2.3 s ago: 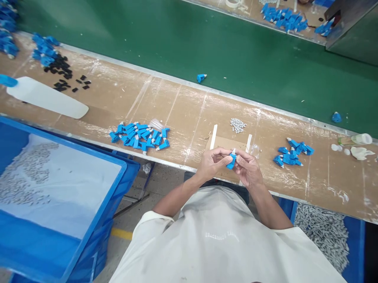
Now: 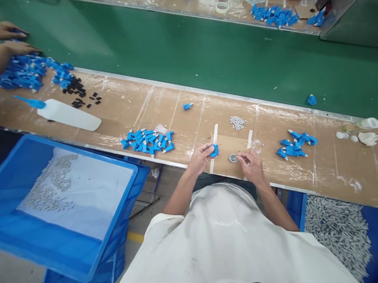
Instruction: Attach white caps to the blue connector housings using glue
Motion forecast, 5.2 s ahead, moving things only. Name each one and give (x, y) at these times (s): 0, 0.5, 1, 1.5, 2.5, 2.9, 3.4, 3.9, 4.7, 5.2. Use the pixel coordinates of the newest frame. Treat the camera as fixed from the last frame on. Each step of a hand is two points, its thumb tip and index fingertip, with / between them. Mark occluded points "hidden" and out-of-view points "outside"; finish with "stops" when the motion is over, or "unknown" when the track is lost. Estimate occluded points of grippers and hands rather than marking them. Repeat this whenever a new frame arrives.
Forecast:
blue connector housing: (214, 150) (233, 156) (237, 160) (236, 159) (218, 151) (215, 151) (220, 154) (227, 153) (230, 158) (230, 157)
thin glue applicator stick: (240, 156) (249, 156) (249, 156) (246, 156) hidden hidden hidden hidden hidden hidden
small white cap: hidden hidden hidden hidden hidden hidden (249, 127) (244, 135) (235, 154) hidden
left hand: (216, 147)/(215, 147) (234, 153)/(234, 159) (238, 156)/(236, 162) (237, 155)/(237, 161) (219, 146)/(219, 150) (216, 147)/(215, 153) (220, 148)/(219, 154) (228, 148)/(226, 153) (229, 154)/(229, 152) (232, 155)/(231, 152)
right hand: (237, 156)/(235, 158) (257, 154)/(255, 154) (257, 156)/(254, 156) (253, 158)/(250, 158) (248, 137)/(244, 135) (245, 128)/(241, 131) (248, 127)/(248, 130) (246, 134)/(245, 133) (235, 154)/(236, 155) (233, 156)/(236, 156)

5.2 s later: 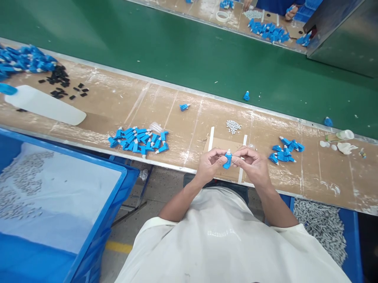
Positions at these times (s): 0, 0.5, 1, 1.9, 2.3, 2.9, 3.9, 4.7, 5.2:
blue connector housing: (227, 160) (229, 158) (213, 137) (190, 106) stops
blue connector housing: (246, 96) (246, 96) (246, 96) (230, 111) (221, 138) (216, 142) (231, 157) stops
thin glue applicator stick: hidden hidden hidden hidden (233, 157) (234, 159) (244, 157) (242, 156) (240, 157)
left hand: (230, 158)/(228, 155) (230, 157)/(230, 157) (201, 112)/(197, 110) (229, 111)/(226, 115) (220, 139)/(216, 142) (218, 142)/(214, 145) (231, 156)/(230, 160) stops
right hand: (231, 159)/(233, 159) (234, 157)/(230, 150) (256, 151)/(249, 146) (241, 158)/(238, 155) (229, 158)/(227, 157) (229, 156)/(226, 157) (251, 155)/(247, 154) (246, 155)/(242, 155) (245, 157)/(241, 155)

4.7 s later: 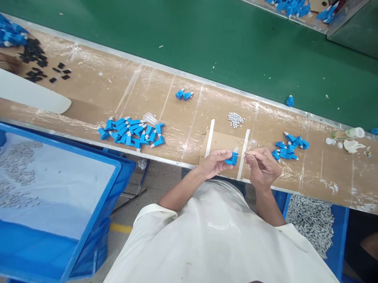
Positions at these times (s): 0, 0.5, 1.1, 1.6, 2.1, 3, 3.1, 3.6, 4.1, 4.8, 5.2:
blue connector housing: (233, 158) (231, 159) (218, 153) (212, 151) (215, 152) (227, 158) (227, 158) (226, 155) (227, 158) (202, 127) (178, 102)
small white cap: hidden hidden hidden hidden (242, 135) (232, 153) (231, 153) hidden hidden hidden hidden
left hand: (235, 154)/(232, 158) (234, 155)/(232, 158) (219, 152)/(220, 151) (212, 150)/(212, 148) (217, 149)/(217, 149) (227, 155)/(225, 152) (227, 154)/(225, 151) (226, 153)/(225, 150) (227, 156)/(227, 155) (205, 125)/(203, 127) (213, 103)/(208, 103)
right hand: (248, 155)/(244, 154) (247, 157)/(243, 155) (236, 156)/(233, 155) (242, 126)/(239, 126) (240, 132)/(241, 133) (234, 155)/(232, 154) (233, 155)/(232, 154) (229, 154)/(229, 154) (231, 157)/(227, 148) (238, 148)/(234, 138) (259, 157)/(253, 149)

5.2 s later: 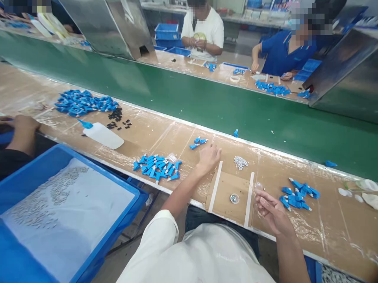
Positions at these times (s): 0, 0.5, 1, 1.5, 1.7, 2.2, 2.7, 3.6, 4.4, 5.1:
blue connector housing: (236, 133) (228, 150) (220, 169) (214, 182) (213, 182) (210, 181) (209, 179) (231, 197) stops
left hand: (219, 149)/(215, 148) (235, 132)/(233, 132) (218, 166)/(216, 167) (214, 179)/(213, 180) (214, 179)/(212, 180) (212, 178)/(210, 179) (212, 177)/(210, 178) (232, 197)/(233, 201) stops
right hand: (259, 199)/(254, 191) (277, 208)/(270, 200) (240, 197)/(239, 192) (234, 196)/(234, 194) (235, 195)/(233, 195) (232, 194)/(232, 195) (234, 195)/(232, 197) (252, 199)/(251, 198) (247, 199)/(245, 201) (245, 202)/(241, 204)

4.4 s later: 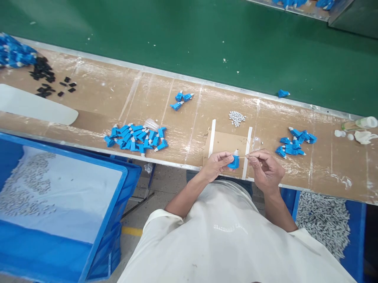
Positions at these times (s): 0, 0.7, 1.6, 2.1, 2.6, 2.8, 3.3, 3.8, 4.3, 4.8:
blue connector housing: (234, 161) (232, 162) (212, 154) (212, 153) (211, 151) (211, 152) (208, 153) (227, 159) (232, 165) (226, 160)
blue connector housing: (283, 94) (283, 94) (267, 89) (269, 115) stops
left hand: (234, 157)/(234, 161) (233, 158)/(234, 160) (212, 149)/(212, 149) (211, 149)/(211, 148) (211, 147)/(209, 147) (212, 147)/(210, 148) (212, 147)/(212, 148) (228, 148)/(228, 145) (231, 152)/(230, 149) (225, 151)/(223, 151)
right hand: (251, 158)/(248, 159) (248, 161)/(243, 163) (261, 86)/(267, 87) (266, 115)/(268, 114) (249, 118)/(246, 120) (249, 118)/(247, 120) (250, 116)/(250, 116) (247, 144)/(248, 143) (248, 150)/(248, 146) (257, 149)/(251, 149)

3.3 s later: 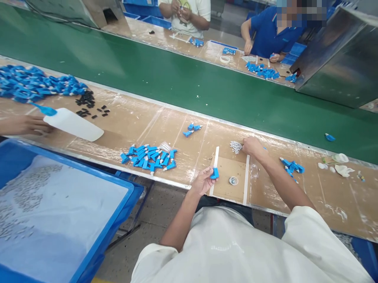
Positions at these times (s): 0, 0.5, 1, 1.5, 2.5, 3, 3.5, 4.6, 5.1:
blue connector housing: (214, 173) (231, 173) (234, 176) (226, 176) (230, 180) (229, 180) (230, 182) hidden (193, 137)
small white cap: hidden (245, 169) (247, 174) (250, 171) (236, 177) hidden hidden hidden hidden
left hand: (215, 169)/(214, 171) (231, 169)/(230, 167) (234, 173)/(232, 172) (228, 172)/(225, 173) (230, 176)/(228, 177) (230, 177)/(228, 176) (231, 179)/(228, 180) (196, 136)/(195, 133) (216, 162)/(218, 162)
right hand: (246, 146)/(245, 146) (247, 167)/(246, 166) (247, 172)/(247, 169) (254, 171)/(250, 172) (239, 178)/(236, 179) (235, 178)/(233, 180) (235, 181)/(231, 174) (257, 186)/(250, 180) (276, 144)/(275, 143)

